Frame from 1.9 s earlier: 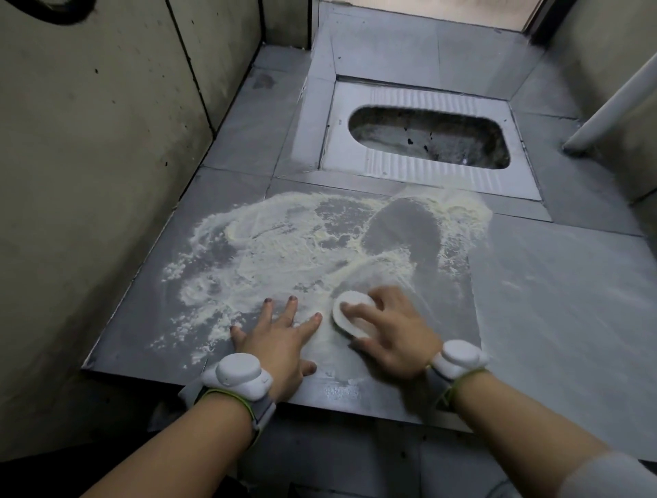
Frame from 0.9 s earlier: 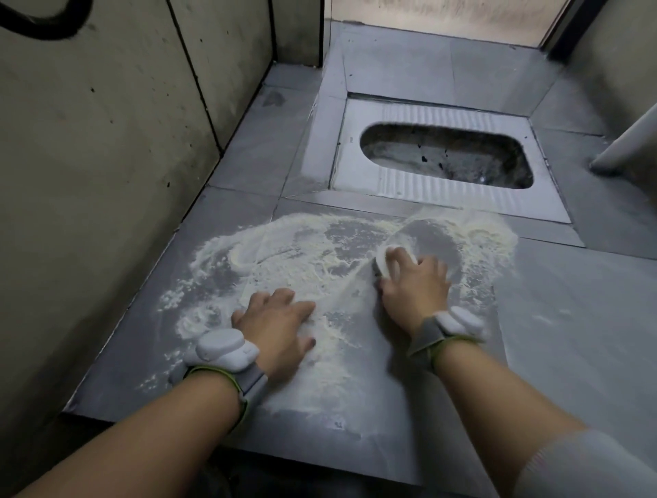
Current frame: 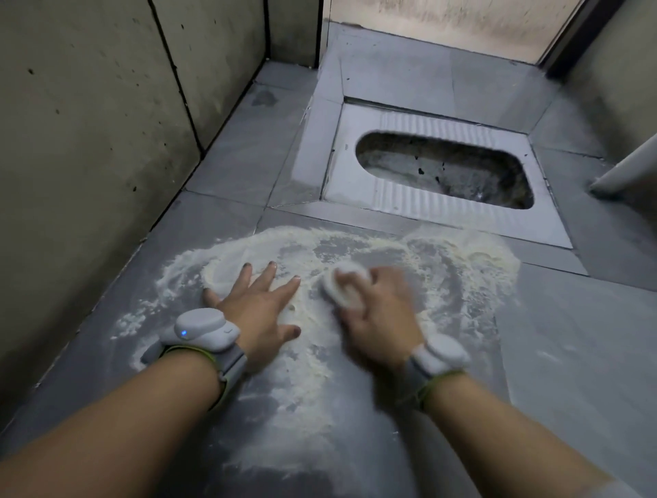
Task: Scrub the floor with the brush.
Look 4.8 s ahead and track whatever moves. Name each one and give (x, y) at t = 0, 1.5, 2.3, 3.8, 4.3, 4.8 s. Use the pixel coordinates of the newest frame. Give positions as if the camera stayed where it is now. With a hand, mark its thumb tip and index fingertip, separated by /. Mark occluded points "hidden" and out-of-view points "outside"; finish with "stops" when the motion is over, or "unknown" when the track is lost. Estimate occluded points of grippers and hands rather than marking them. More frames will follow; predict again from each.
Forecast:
white oval scrub brush: (347, 286) (344, 304) (351, 303) (300, 402) (300, 480) (316, 344)
left hand: (301, 320)/(298, 267) (289, 397)/(270, 330) (289, 399)/(272, 328) (245, 444)/(257, 360) (245, 445)/(259, 362) (268, 370)/(278, 318)
right hand: (341, 291)/(341, 269) (331, 317)/(337, 291) (346, 306)/(349, 292) (291, 424)/(287, 372) outside/(286, 464) (312, 366)/(307, 328)

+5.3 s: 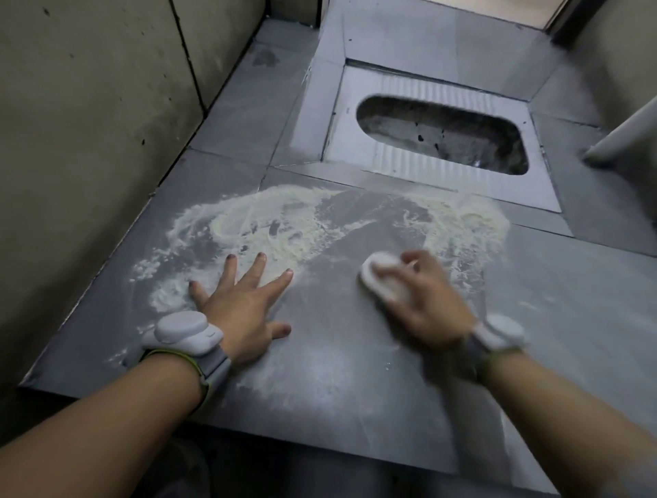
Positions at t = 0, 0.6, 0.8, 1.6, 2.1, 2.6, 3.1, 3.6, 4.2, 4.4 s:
white oval scrub brush: (385, 276) (341, 273) (270, 358) (311, 257) (335, 236) (282, 277) (341, 228) (285, 244) (298, 199) (266, 201)
left hand: (293, 320)/(292, 262) (273, 307)/(277, 262) (212, 326)/(225, 288) (190, 348)/(218, 305) (244, 310)/(243, 255) (244, 310)/(245, 255) (250, 273)/(251, 259) (273, 283)/(261, 231) stops
right hand: (379, 294)/(373, 265) (328, 286)/(334, 249) (264, 391)/(254, 337) (298, 261)/(303, 234) (321, 236)/(330, 216) (274, 303)/(269, 268) (334, 236)/(336, 211) (282, 258)/(274, 225) (287, 208)/(292, 181) (256, 212)/(258, 181)

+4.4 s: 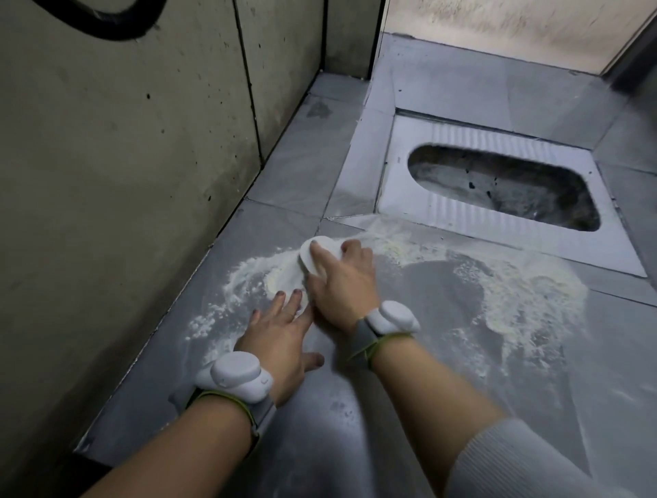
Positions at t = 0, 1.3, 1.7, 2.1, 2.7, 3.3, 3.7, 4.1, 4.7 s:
white oval scrub brush: (321, 258) (345, 258) (344, 266) (327, 271) (323, 250) (331, 275) (345, 246) (357, 308) (301, 322)
left hand: (324, 348)/(316, 289) (326, 346)/(317, 288) (320, 342)/(312, 291) (285, 346)/(287, 294) (283, 345)/(287, 294) (283, 344)/(286, 294) (283, 343)/(288, 295) (255, 340)/(279, 310) (195, 430)/(220, 402)
right hand: (311, 270)/(315, 237) (343, 269)/(339, 240) (342, 279)/(338, 248) (322, 285)/(319, 251) (313, 261)/(315, 233) (332, 291)/(324, 255) (336, 256)/(335, 227) (346, 331)/(345, 283) (289, 341)/(291, 299)

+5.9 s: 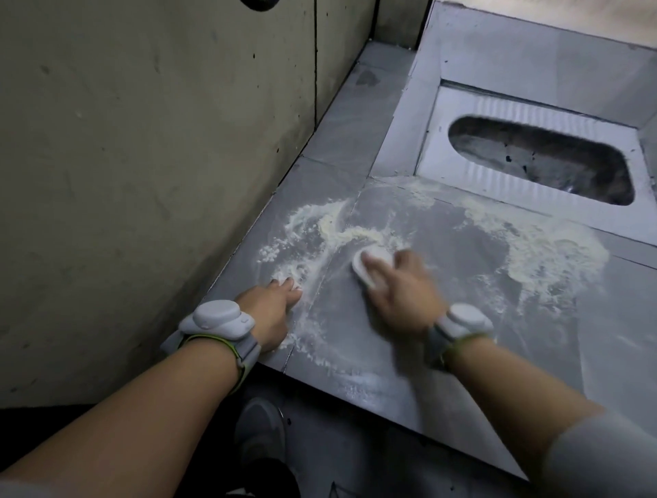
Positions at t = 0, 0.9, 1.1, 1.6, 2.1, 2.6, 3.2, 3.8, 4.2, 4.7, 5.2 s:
white oval scrub brush: (374, 267) (282, 332) (299, 271) (323, 246) (334, 276) (284, 325) (308, 272) (291, 250) (273, 234) (309, 249) (308, 248)
left hand: (275, 313)/(299, 290) (242, 302)/(265, 272) (247, 300)/(263, 269) (240, 305)/(255, 278) (258, 298)/(268, 272) (257, 304)/(262, 276) (256, 303)/(264, 278) (234, 291)/(236, 259) (231, 281)/(236, 258) (265, 278)/(273, 245) (306, 295)/(293, 250)
right hand: (365, 279)/(364, 248) (280, 355)/(270, 313) (291, 285)/(288, 255) (318, 260)/(323, 220) (315, 286)/(350, 265) (279, 350)/(269, 314) (301, 283)/(301, 265) (283, 262)/(283, 243) (264, 241)/(263, 226) (302, 263)/(298, 245) (301, 263)/(295, 239)

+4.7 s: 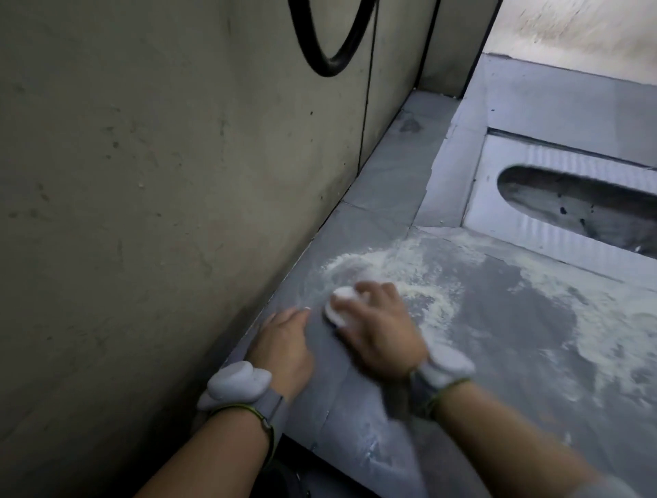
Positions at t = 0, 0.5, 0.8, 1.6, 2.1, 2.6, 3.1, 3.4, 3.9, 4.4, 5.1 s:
white oval scrub brush: (347, 307) (346, 307) (348, 293) (391, 259) (379, 258) (349, 257) (324, 279) (330, 282) (360, 261) (335, 279) (447, 248)
left hand: (298, 337)/(308, 299) (341, 359)/(329, 305) (338, 356)/(326, 305) (337, 356)/(325, 305) (338, 357)/(326, 305) (338, 356)/(326, 303) (337, 355)/(326, 303) (337, 356)/(326, 304) (338, 356)/(326, 304) (337, 357)/(326, 305) (355, 332)/(349, 283)
right hand: (339, 323)/(335, 302) (339, 325)/(334, 296) (339, 303)/(338, 284) (377, 253)/(382, 235) (367, 254)/(370, 240) (340, 261)/(338, 245) (317, 292)/(313, 272) (324, 299)/(316, 277) (348, 274)/(364, 245) (325, 291)/(336, 263) (437, 249)/(457, 245)

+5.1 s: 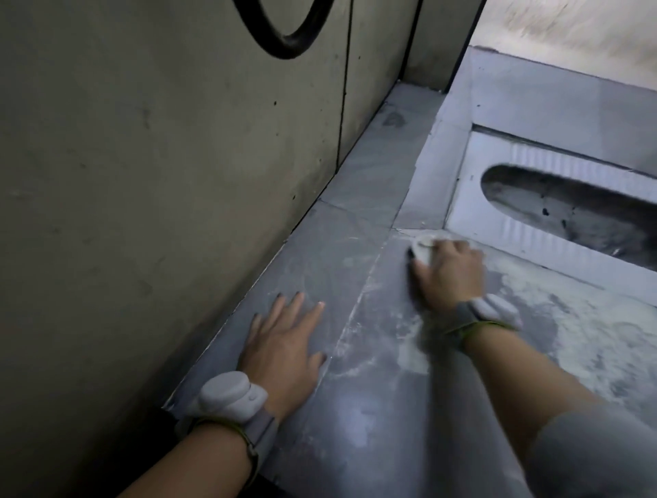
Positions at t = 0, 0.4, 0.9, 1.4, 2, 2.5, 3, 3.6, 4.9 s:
white oval scrub brush: (428, 253) (372, 262) (387, 254) (360, 348) (373, 348) (468, 315) (608, 406) (567, 357) outside
left hand: (327, 346)/(322, 293) (332, 349)/(326, 298) (331, 349)/(325, 298) (310, 364)/(323, 322) (308, 355)/(327, 318) (376, 345)/(386, 318) (505, 400)/(490, 332) (498, 398)/(488, 331) (508, 418)/(488, 369)
right hand: (418, 253)/(439, 249) (363, 273)/(375, 248) (376, 262)/(387, 239) (354, 368)/(357, 320) (365, 361)/(380, 325) (458, 322)/(470, 295) (608, 423)/(599, 374) (564, 373)/(564, 330) outside/(656, 400)

